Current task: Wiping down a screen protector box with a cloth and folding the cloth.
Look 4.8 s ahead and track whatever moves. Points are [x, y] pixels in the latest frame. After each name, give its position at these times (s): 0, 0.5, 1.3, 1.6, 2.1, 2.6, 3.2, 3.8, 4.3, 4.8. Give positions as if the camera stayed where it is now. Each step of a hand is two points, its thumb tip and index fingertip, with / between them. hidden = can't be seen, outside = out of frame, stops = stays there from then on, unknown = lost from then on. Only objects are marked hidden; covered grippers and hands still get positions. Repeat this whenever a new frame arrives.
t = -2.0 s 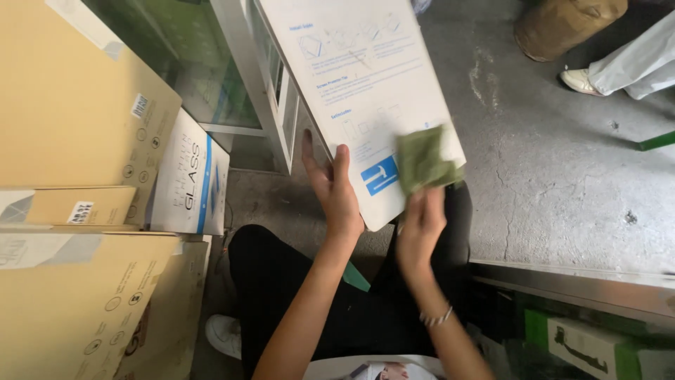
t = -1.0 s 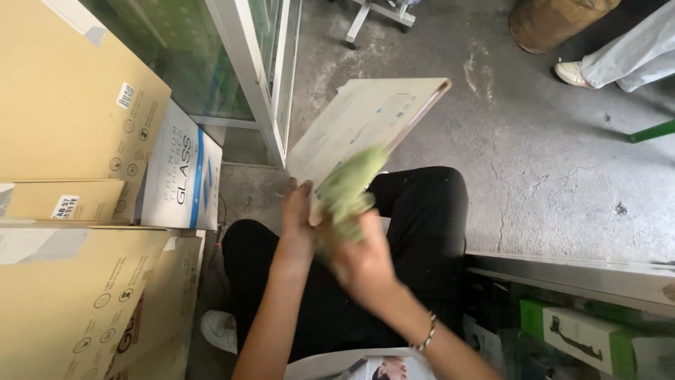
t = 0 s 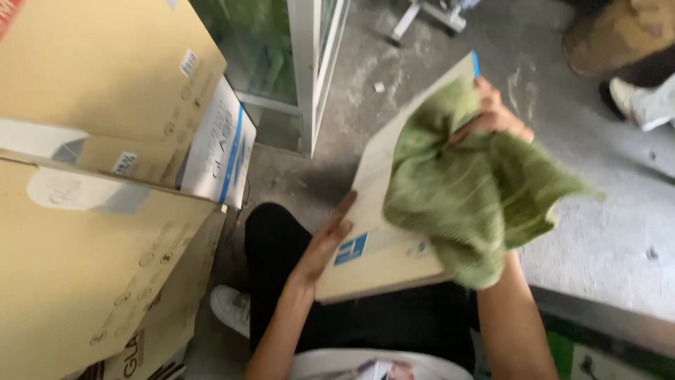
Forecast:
white tempered glass screen protector box: [385, 190] [330, 166] [352, 213] [346, 185] [381, 156] [393, 150] [348, 143] [346, 204] [397, 215] [346, 193]
green cloth: [475, 185] [370, 248] [342, 56] [487, 102] [483, 107] [480, 152] [354, 206] [415, 125] [395, 179] [399, 187]
left hand: [352, 225]/[354, 197] [346, 208]/[346, 185] [291, 182]/[298, 166] [307, 164]/[317, 149] [269, 120]/[296, 104] [393, 92]/[387, 84] [358, 110]/[359, 106] [390, 169]/[384, 174] [375, 170]/[368, 171] [338, 196]/[295, 94]
right hand: [458, 127]/[459, 137] [421, 168]/[388, 190] [389, 66]/[378, 51] [488, 129]/[488, 99] [511, 87]/[488, 90] [509, 164]/[506, 144] [325, 199]/[331, 158] [353, 186]/[339, 161] [396, 190]/[390, 159] [401, 198]/[414, 184]

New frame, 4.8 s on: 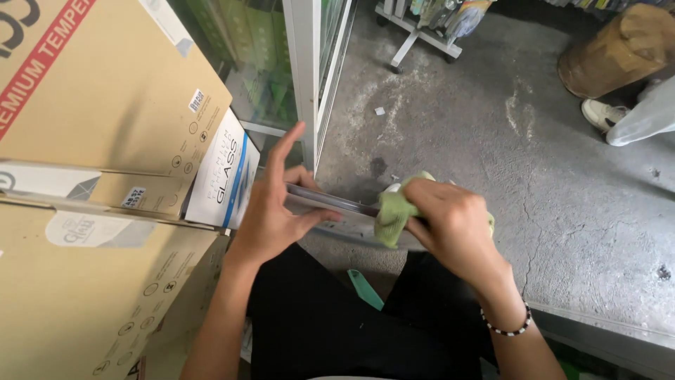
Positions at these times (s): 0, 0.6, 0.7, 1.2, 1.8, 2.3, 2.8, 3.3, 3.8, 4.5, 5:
white tempered glass screen protector box: [348, 216] [344, 206] [336, 193] [279, 195] [249, 198] [248, 195] [239, 173] [230, 161] [231, 186] stops
green cloth: [399, 209] [479, 181] [445, 201] [326, 184] [288, 181] [282, 178] [271, 168] [269, 164] [279, 259] [263, 352] [255, 335]
left hand: [341, 218]/[299, 126] [316, 211]/[239, 158] [307, 207]/[232, 169] [247, 217]/[216, 217] [214, 214]/[197, 207] [213, 211]/[197, 205] [247, 176]/[206, 167] [244, 171]/[195, 163] [269, 249]/[274, 233] [267, 333]/[253, 328] [250, 308]/[250, 305]
right hand: [401, 219]/[412, 206] [497, 144]/[489, 144] [439, 177]/[442, 132] [315, 152]/[310, 144] [271, 149]/[270, 148] [263, 142]/[264, 142] [256, 134]/[258, 132] [263, 147]/[263, 132] [347, 310]/[305, 274] [342, 210]/[346, 199] [432, 314]/[407, 303]

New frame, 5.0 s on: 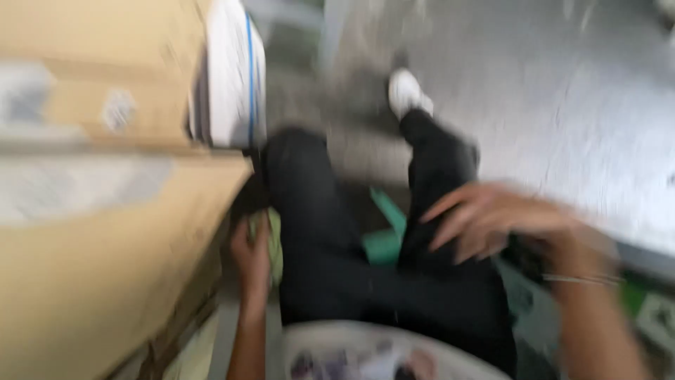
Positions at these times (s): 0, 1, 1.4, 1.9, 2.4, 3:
green cloth: [269, 245] [227, 295] [244, 282] [224, 285] [219, 292] [221, 291]
left hand: [264, 219]/[260, 217] [198, 275]/[180, 266] [168, 302]/[185, 265] [190, 267]/[172, 262] [177, 265]/[157, 255] [191, 268]/[175, 263]
right hand: [465, 227]/[434, 216] [339, 330]/[310, 319] [335, 250]/[306, 207] [375, 125]/[380, 131] [406, 103]/[395, 103] [363, 151]/[363, 149]

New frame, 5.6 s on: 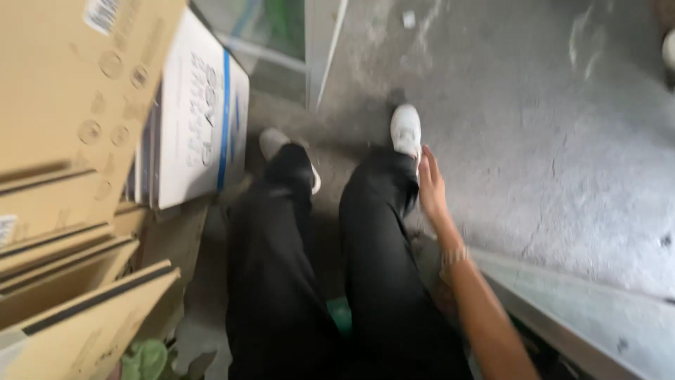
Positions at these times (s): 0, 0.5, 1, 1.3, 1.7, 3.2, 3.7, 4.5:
green cloth: hidden hidden [178, 359] [259, 344] [389, 178] [393, 147] [355, 194] [377, 195]
right hand: [425, 167]/[421, 155] [427, 222]/[417, 213] [391, 246]/[387, 219] [372, 291]/[394, 241] [427, 183]/[427, 166] [486, 167]/[471, 157] [450, 188]/[441, 177] [454, 203]/[452, 196]

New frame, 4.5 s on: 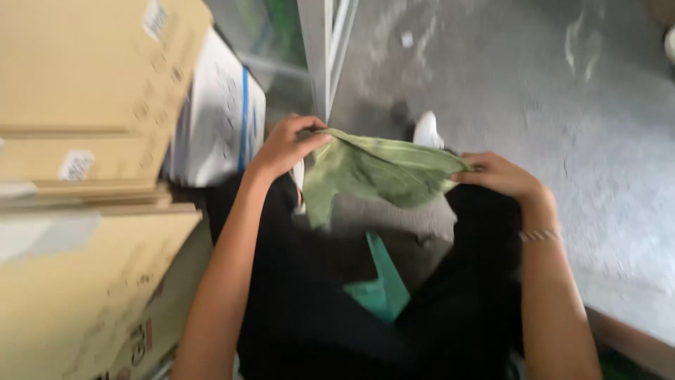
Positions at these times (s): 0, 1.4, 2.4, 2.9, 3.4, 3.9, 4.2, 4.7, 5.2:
green cloth: [378, 171] [379, 91] [415, 104] [383, 259] [378, 247] [374, 241] [401, 232] [447, 145] [351, 228]
left hand: [320, 135]/[320, 138] [272, 76]/[268, 63] [272, 79]/[244, 42] [278, 289]/[273, 281] [290, 264]/[285, 245] [299, 250]/[297, 234] [304, 245]/[304, 228] [345, 184]/[386, 165] [353, 190]/[391, 170]
right hand: [449, 173]/[447, 169] [492, 78]/[502, 54] [594, 87]/[623, 73] [505, 288]/[501, 276] [485, 245]/[488, 230] [456, 232]/[464, 231] [490, 211]/[492, 212] [375, 274]/[369, 261] [390, 276]/[399, 257]

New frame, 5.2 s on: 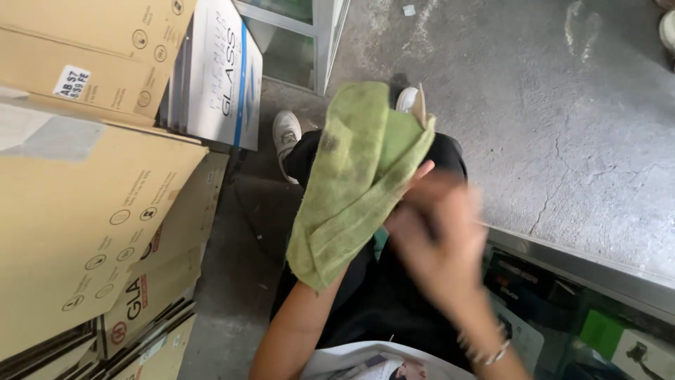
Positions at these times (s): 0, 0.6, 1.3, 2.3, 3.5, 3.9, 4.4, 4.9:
green cloth: [353, 179] [343, 209] [338, 193] [325, 177] [313, 159] [334, 156] [343, 176] [396, 155]
left hand: [356, 140]/[394, 123] [352, 165]/[395, 144] [332, 155]/[349, 126] [288, 116]/[337, 83] [261, 125]/[293, 65] [277, 127]/[315, 74] [274, 123]/[345, 88] [331, 140]/[401, 131]
right hand: [392, 216]/[401, 196] [420, 158]/[421, 149] [302, 286]/[338, 212] [358, 269]/[337, 256] [333, 268]/[345, 235] [386, 259]/[377, 226] [361, 277]/[347, 252] [396, 192]/[428, 173]

